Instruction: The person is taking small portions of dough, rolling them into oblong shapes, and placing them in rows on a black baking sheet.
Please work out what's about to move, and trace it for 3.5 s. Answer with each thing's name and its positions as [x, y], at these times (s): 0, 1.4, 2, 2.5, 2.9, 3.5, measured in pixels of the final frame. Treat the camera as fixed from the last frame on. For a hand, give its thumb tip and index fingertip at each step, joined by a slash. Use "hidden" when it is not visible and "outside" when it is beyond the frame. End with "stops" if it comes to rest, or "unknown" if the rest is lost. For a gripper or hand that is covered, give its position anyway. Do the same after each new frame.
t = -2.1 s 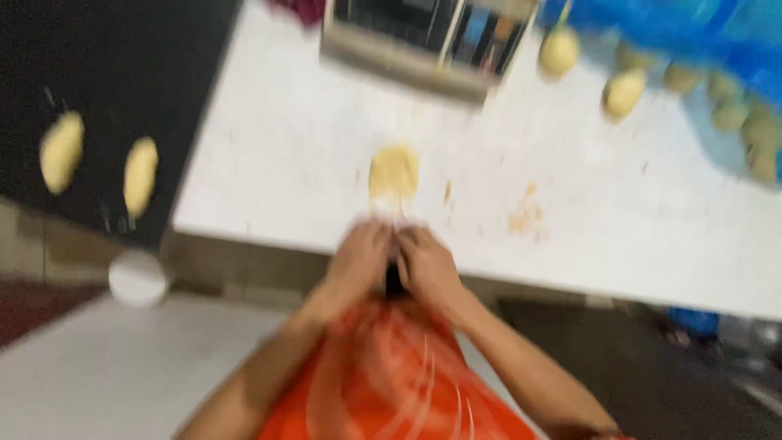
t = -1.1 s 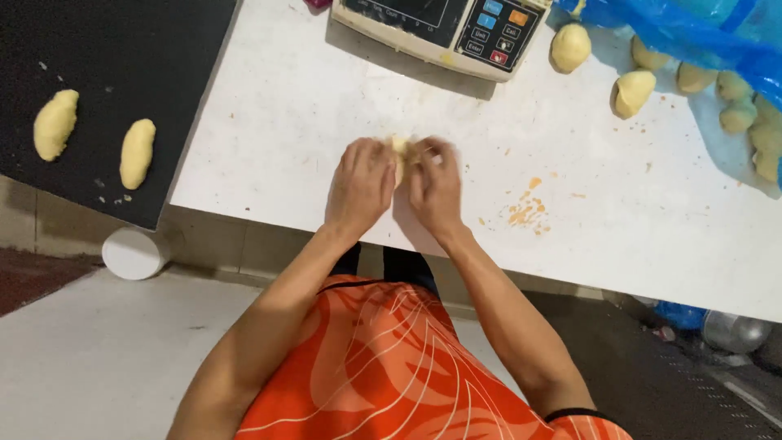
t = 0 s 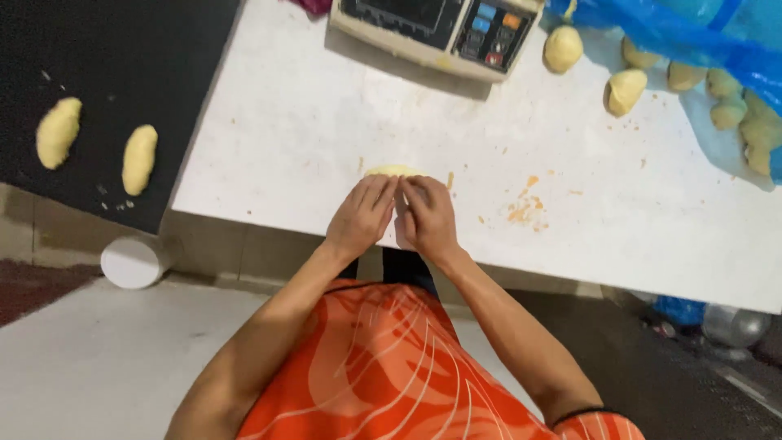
yellow dough portion: [392, 172] [377, 190] [372, 195] [389, 193] [389, 191] [363, 211]
left hand: [395, 204]/[396, 181] [378, 198]/[380, 179] [379, 204]/[377, 181] [379, 206]/[379, 177] [378, 201]/[375, 155] [379, 209]/[375, 193]
right hand: [413, 205]/[403, 179] [386, 202]/[388, 177] [393, 209]/[406, 183] [401, 211]/[414, 185] [407, 211]/[433, 169] [386, 211]/[380, 189]

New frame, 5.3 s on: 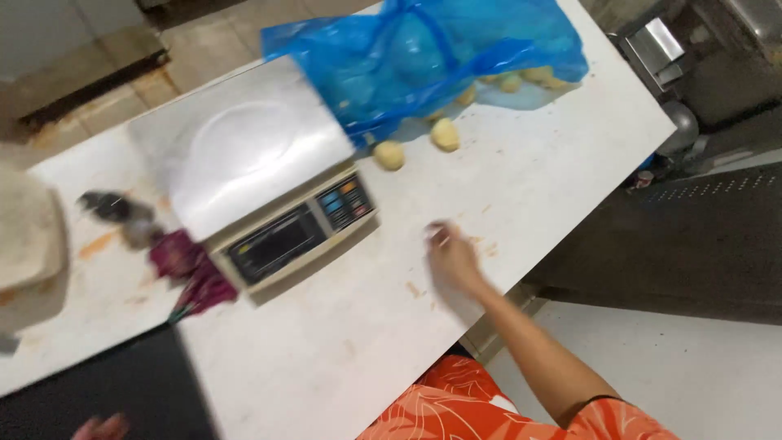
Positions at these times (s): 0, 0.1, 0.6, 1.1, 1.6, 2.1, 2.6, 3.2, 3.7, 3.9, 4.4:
yellow dough portion: [445, 134] [445, 134] [439, 229] [416, 314] [411, 329] [405, 342] [380, 326] [372, 313] [379, 322] [374, 313] [370, 321]
left hand: [102, 437]/[103, 404] [224, 333]/[217, 313] [417, 243]/[413, 235] [410, 302]/[391, 295] [342, 413]/[326, 403] [398, 341]/[387, 341] [379, 347]/[375, 346] [408, 361]/[397, 341] [399, 365]/[387, 349] [388, 335]/[377, 320] [388, 340]/[378, 324]
right hand: [426, 245]/[422, 236] [463, 189]/[469, 182] [437, 232]/[428, 217] [415, 292]/[404, 286] [348, 353]/[328, 318] [407, 329]/[399, 319] [399, 325]/[397, 326] [420, 353]/[396, 334] [426, 358]/[411, 343] [393, 326]/[377, 314] [396, 332]/[380, 322]

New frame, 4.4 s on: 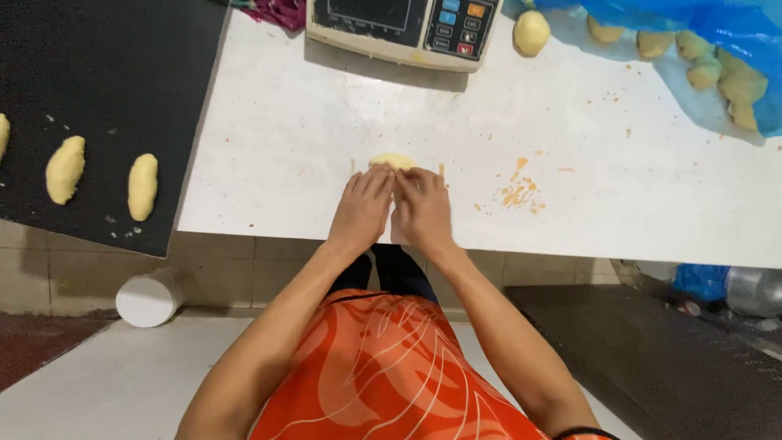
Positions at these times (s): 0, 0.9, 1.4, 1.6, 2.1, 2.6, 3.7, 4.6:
yellow dough portion: [392, 163] [396, 174] [396, 187] [395, 195] [401, 190] [396, 205] stops
left hand: [395, 191]/[397, 171] [397, 208]/[398, 186] [394, 220]/[397, 198] [399, 211]/[396, 194] [384, 129]/[364, 94] [391, 209]/[384, 197] [396, 219]/[394, 191] [382, 222]/[379, 188]
right hand: [405, 192]/[400, 173] [406, 209]/[396, 187] [398, 223]/[392, 198] [414, 214]/[409, 197] [441, 123]/[471, 88] [382, 219]/[389, 193] [398, 217]/[398, 188] [400, 225]/[406, 188]

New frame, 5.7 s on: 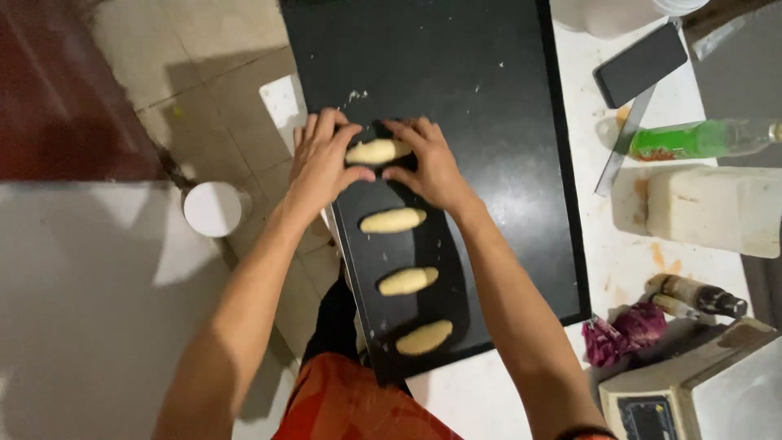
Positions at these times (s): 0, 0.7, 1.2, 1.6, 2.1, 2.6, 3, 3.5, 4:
yellow dough portion: [378, 152] [355, 123] stops
left hand: [374, 180]/[360, 143] [429, 207]/[451, 173] outside outside outside outside outside outside outside
right hand: [381, 175]/[384, 140] [540, 336]/[545, 319] outside outside outside outside outside outside outside

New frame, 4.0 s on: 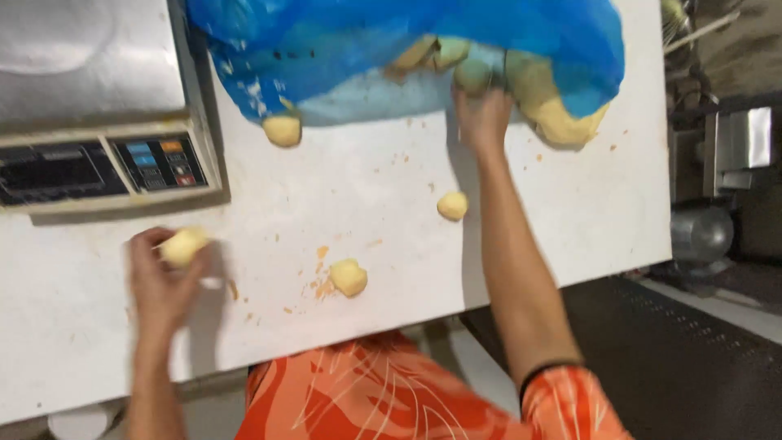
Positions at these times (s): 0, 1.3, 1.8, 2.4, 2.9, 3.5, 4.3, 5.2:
yellow dough ball: [282, 128] [24, 350] [43, 372] [60, 372] [73, 372] [33, 367] [12, 356] [18, 345]
yellow dough ball: [183, 247] [133, 272] stops
yellow dough ball: [474, 76] [322, 231] stops
ragged yellow dough piece: [451, 51] [211, 304] [203, 309] stops
left hand: [221, 260]/[189, 226] [80, 326]/[37, 319] [59, 362]/[47, 344] outside [82, 359]/[73, 347] [61, 384]/[41, 366] [53, 378]/[43, 357] [49, 386]/[52, 367]
right hand: [457, 88]/[493, 68] [216, 315]/[212, 274] [81, 349]/[93, 330] outside [105, 341]/[108, 324] [104, 369]/[90, 350] [82, 367]/[61, 356] [420, 398]/[465, 383]

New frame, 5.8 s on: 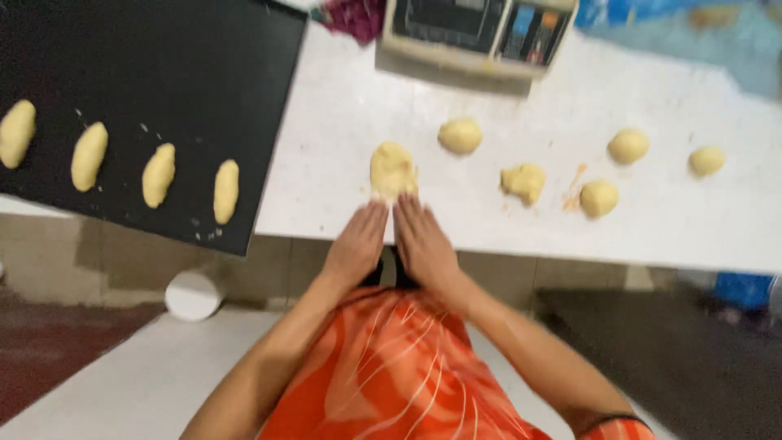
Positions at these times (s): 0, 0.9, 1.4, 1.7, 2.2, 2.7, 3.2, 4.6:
yellow dough ball: [392, 171] [383, 153] [388, 165] [394, 175] [392, 183] [392, 203] [388, 193] [395, 200]
left hand: [382, 233]/[387, 212] [393, 202]/[397, 185] [390, 191]/[386, 177] [397, 208]/[395, 184] [393, 203]/[389, 183] [394, 225]/[394, 203] [393, 229]/[391, 210] [380, 223]/[375, 203]
right hand: [400, 236]/[392, 208] [402, 189]/[397, 174] [403, 184]/[397, 170] [402, 203]/[395, 179] [403, 206]/[399, 184] [402, 226]/[393, 202] [399, 240]/[390, 216] [398, 228]/[403, 205]

